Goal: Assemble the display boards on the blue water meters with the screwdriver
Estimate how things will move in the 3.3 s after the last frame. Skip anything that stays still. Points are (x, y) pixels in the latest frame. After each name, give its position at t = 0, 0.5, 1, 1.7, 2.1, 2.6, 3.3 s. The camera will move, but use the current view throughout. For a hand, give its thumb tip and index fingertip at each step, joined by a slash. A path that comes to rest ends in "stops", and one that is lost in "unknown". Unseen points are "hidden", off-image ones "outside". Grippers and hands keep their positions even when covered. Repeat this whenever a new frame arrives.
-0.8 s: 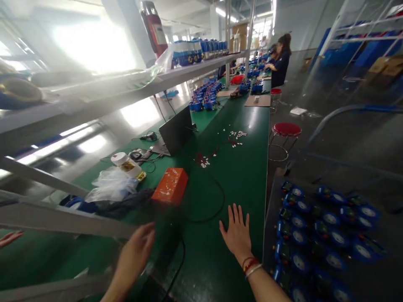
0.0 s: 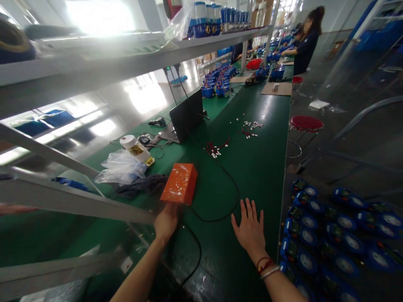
black cable with plug: (198, 244) (199, 248) (196, 260) (190, 267) (183, 272) (185, 274) (197, 257)
orange box: (180, 184) (173, 194) (176, 190) stops
left hand: (178, 208)/(175, 206) (175, 215)/(174, 212) (168, 223)/(171, 224) (160, 226)/(165, 226) (155, 236)/(158, 232) (157, 240)/(160, 242) (166, 222)/(169, 223)
right hand: (234, 214)/(242, 201) (160, 221)/(160, 198) (168, 208)/(163, 192) (165, 210)/(162, 192) (161, 225)/(165, 217) (161, 229)/(163, 227) (162, 203)/(167, 187)

